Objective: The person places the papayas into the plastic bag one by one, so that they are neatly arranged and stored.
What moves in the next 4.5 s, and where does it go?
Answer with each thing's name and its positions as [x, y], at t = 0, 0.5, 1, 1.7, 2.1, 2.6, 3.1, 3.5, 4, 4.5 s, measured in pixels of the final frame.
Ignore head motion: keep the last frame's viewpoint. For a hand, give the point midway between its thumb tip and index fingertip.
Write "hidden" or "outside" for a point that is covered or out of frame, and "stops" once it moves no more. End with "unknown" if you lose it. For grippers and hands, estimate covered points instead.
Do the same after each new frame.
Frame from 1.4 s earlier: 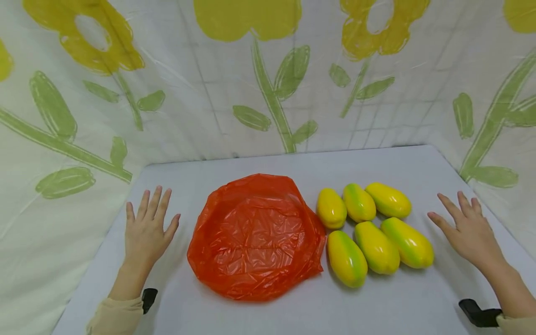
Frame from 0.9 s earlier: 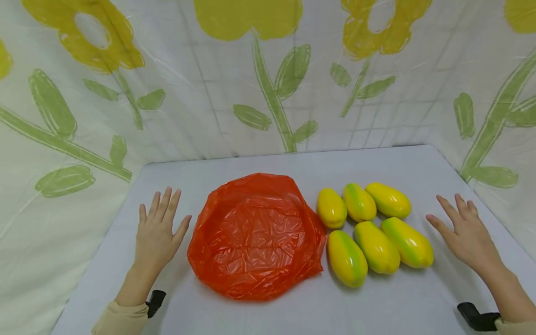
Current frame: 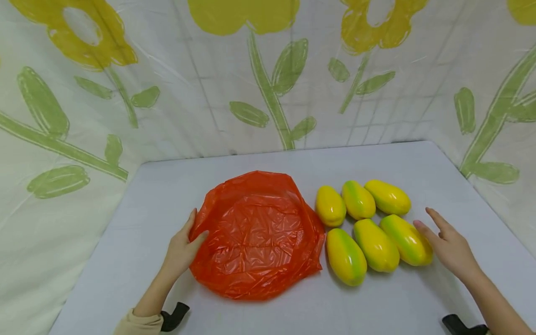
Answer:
yellow-green papaya: [407, 240] [407, 240] [405, 241] [409, 242] [414, 236] [394, 221] [348, 213] [329, 213] [307, 214] [274, 218]
right hand: [422, 214] [414, 218] [406, 226] [410, 229] [415, 222] [396, 209] [347, 201] [326, 200] [303, 202] [270, 206]

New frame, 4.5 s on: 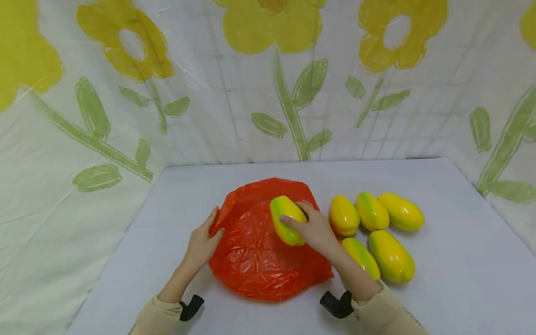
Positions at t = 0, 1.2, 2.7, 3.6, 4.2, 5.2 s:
yellow-green papaya: [289, 221] [254, 216] [248, 210] stops
right hand: [286, 209] [256, 208] [245, 205] [249, 200] [263, 195] [282, 212]

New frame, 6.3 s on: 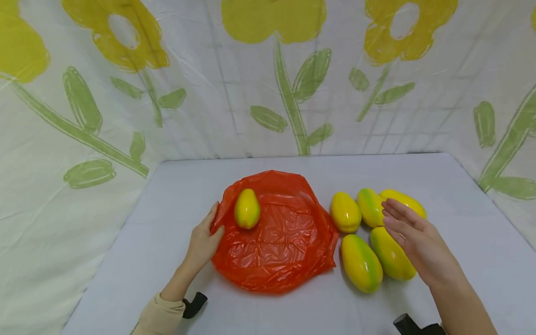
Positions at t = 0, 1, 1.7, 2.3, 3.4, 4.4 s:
yellow-green papaya: [392, 254] [392, 254] [392, 254] [396, 251] [389, 242] [362, 234]
right hand: [384, 208] [397, 227] [385, 239] [391, 235] [385, 228] [356, 222]

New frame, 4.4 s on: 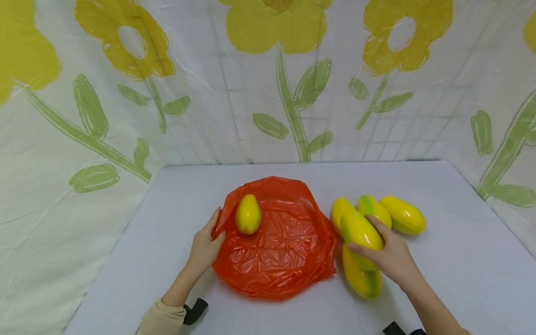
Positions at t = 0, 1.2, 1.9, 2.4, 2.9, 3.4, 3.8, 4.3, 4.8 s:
yellow-green papaya: [362, 239] [327, 222] [296, 216] [285, 216] [279, 213] [272, 211] [273, 214] [270, 212] [268, 212]
right hand: [356, 227] [320, 211] [290, 206] [279, 207] [274, 202] [267, 202] stops

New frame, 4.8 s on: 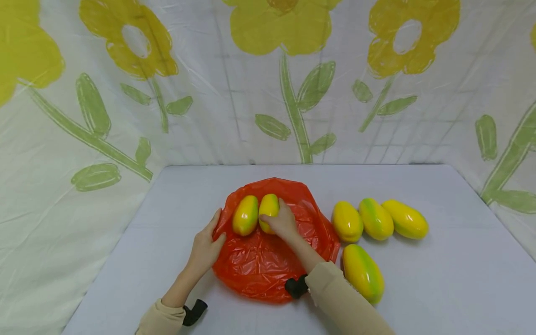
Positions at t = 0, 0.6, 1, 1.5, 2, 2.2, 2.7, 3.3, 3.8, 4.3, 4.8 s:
right hand: [267, 207] [270, 206] [274, 206] [281, 206] [292, 211] [298, 215] [320, 223] [353, 235] [361, 246] [357, 254] [355, 256]

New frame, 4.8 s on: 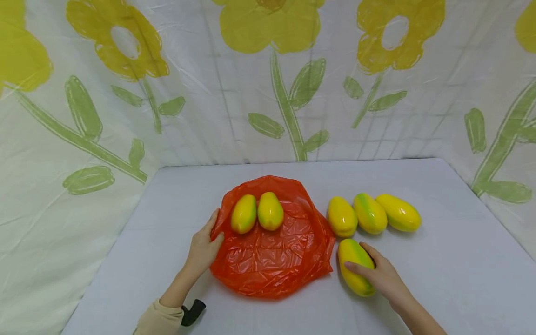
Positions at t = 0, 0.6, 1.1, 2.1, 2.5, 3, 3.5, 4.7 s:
yellow-green papaya: [357, 267] [356, 269] [353, 262] [326, 244] [317, 238] [306, 235] [301, 229] [295, 215]
right hand: [350, 251] [349, 251] [347, 246] [320, 229] [311, 225] [300, 221] [296, 215] [292, 204]

